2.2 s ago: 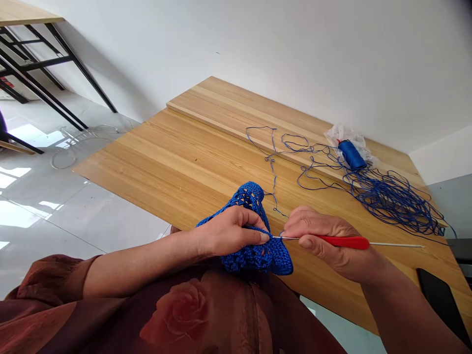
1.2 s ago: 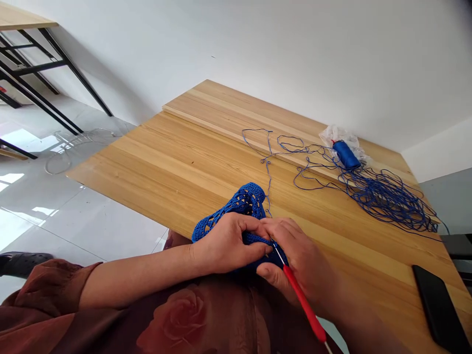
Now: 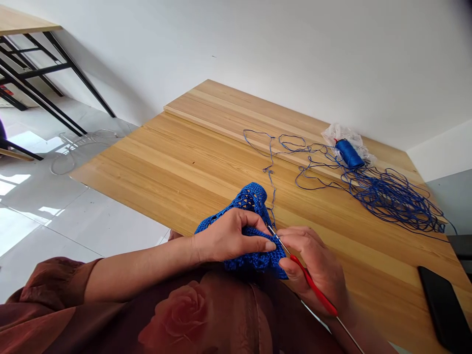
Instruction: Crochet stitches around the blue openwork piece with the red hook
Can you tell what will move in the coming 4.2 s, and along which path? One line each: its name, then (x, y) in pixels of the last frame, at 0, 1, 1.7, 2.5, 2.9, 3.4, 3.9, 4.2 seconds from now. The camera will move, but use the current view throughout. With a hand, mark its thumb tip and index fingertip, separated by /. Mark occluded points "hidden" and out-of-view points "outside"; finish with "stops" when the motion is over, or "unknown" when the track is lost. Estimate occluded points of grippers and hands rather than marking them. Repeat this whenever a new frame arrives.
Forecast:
blue openwork crochet piece: (246, 232) (238, 219) (241, 231) (250, 234) (250, 234) (248, 234) (239, 221) (244, 225)
red-handled crochet hook: (314, 287) (305, 285) (335, 294) (338, 265) (336, 244) (348, 264) (309, 287) (317, 294)
left hand: (278, 248)/(271, 245) (269, 238)/(266, 238) (266, 252)/(265, 250) (271, 243)/(266, 241) (274, 242)/(267, 242) (273, 244)/(269, 244) (274, 247)/(272, 244) (278, 249)/(273, 246)
right hand: (282, 263)/(277, 244) (281, 241)/(276, 241) (289, 265)/(274, 252) (294, 244)/(282, 241) (296, 241)/(284, 244) (288, 252)/(281, 257) (265, 255)/(267, 235) (271, 261)/(282, 236)

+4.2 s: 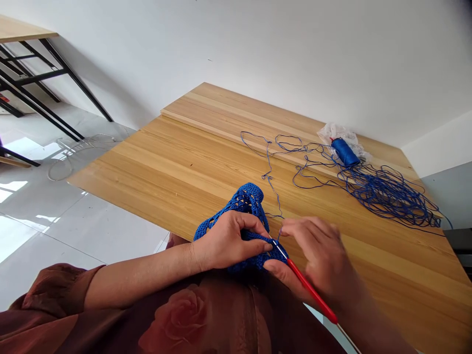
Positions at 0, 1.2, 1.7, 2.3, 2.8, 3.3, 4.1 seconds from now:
blue openwork crochet piece: (240, 226) (247, 234) (241, 221) (236, 222) (232, 223) (230, 234) (224, 272)
red-handled crochet hook: (313, 292) (331, 281) (312, 284) (309, 290) (295, 290) (303, 304) outside
left hand: (274, 249)/(270, 246) (270, 253)/(271, 253) (272, 240)/(267, 242) (272, 246)/(269, 242) (266, 242)/(265, 240) (265, 255)/(258, 254) (248, 291)/(247, 283)
right hand: (267, 261)/(278, 236) (294, 263)/(284, 263) (278, 243)/(274, 239) (278, 245)/(275, 240) (266, 255)/(270, 242) (275, 255)/(268, 257) (280, 310)/(256, 291)

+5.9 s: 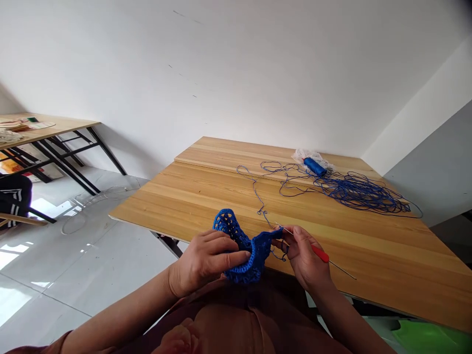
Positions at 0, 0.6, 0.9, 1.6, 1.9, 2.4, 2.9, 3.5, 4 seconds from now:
blue openwork crochet piece: (243, 251) (244, 249) (236, 238) (230, 242) (233, 243) (227, 233) (226, 233) (229, 227) (230, 236)
red-handled crochet hook: (317, 252) (317, 252) (305, 237) (290, 223) (290, 225) (291, 233) (289, 233) (288, 239) (287, 242)
left hand: (235, 275)/(249, 256) (236, 236)/(236, 241) unknown
right hand: (295, 228)/(283, 229) (297, 227)/(286, 232) (290, 217)/(279, 226) (278, 206)/(270, 218) (278, 210)/(271, 221) (277, 214)/(271, 224) (275, 214)/(271, 228) (271, 219)/(266, 229) (269, 223)/(262, 229)

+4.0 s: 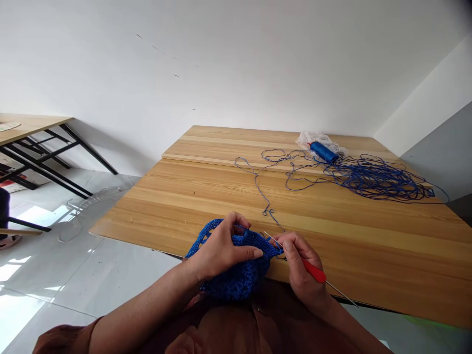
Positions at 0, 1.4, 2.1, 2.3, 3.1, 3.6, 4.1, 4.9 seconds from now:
blue openwork crochet piece: (235, 262) (240, 267) (240, 271) (241, 270) (242, 265) (240, 265) (240, 264) (235, 260)
red-handled crochet hook: (313, 270) (328, 280) (330, 289) (332, 290) (335, 277) (335, 266) (336, 278) (309, 287)
right hand: (285, 241)/(276, 249) (291, 257)/(284, 255) (291, 266)/(285, 255) (291, 264)/(285, 257) (296, 252)/(285, 252) (297, 257)/(285, 256) (289, 256)/(283, 259) (283, 261)/(280, 251)

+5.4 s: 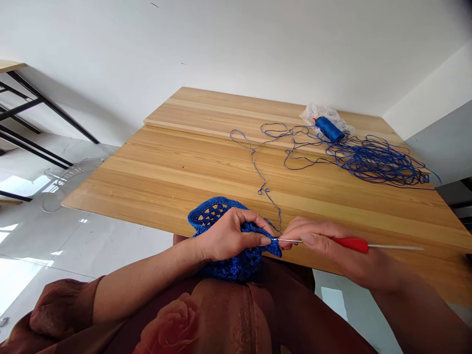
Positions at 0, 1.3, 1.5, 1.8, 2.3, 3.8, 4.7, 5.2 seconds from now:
red-handled crochet hook: (347, 243) (300, 261) (302, 269) (316, 275) (341, 284) (330, 241) (299, 282) (351, 273)
left hand: (273, 242)/(274, 240) (273, 231)/(273, 227) (275, 233)/(275, 230) (275, 234)/(271, 233) (270, 238)/(267, 238) (269, 237)/(261, 236) (271, 236)/(267, 234) (271, 241)/(272, 240)
right hand: (301, 236)/(282, 248) (271, 238)/(271, 217) (266, 243)/(269, 225) (288, 241)/(283, 236) (294, 252)/(276, 242) (285, 239)/(277, 242) (264, 250)/(265, 228) (291, 247)/(277, 253)

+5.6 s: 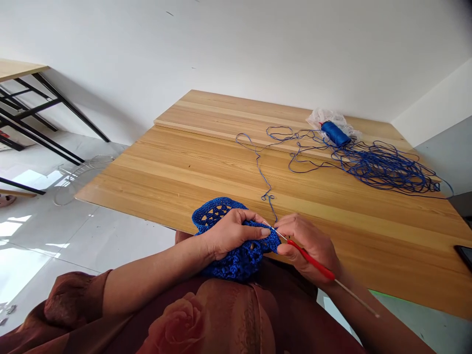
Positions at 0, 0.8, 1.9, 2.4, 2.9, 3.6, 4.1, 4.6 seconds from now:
red-handled crochet hook: (317, 264) (304, 266) (351, 252) (331, 247) (329, 233) (328, 238) (312, 283) (316, 293)
left hand: (275, 235)/(270, 233) (274, 237)/(274, 234) (274, 248)/(270, 245) (273, 234)/(268, 232) (272, 235)/(266, 233) (270, 235)/(266, 234) (274, 239)/(270, 237) (274, 241)/(271, 235)
right hand: (280, 250)/(276, 241) (269, 239)/(274, 231) (303, 242)/(283, 254) (292, 232)/(278, 233) (293, 229)/(280, 233) (283, 236)/(277, 242) (269, 251)/(278, 240) (285, 252)/(280, 248)

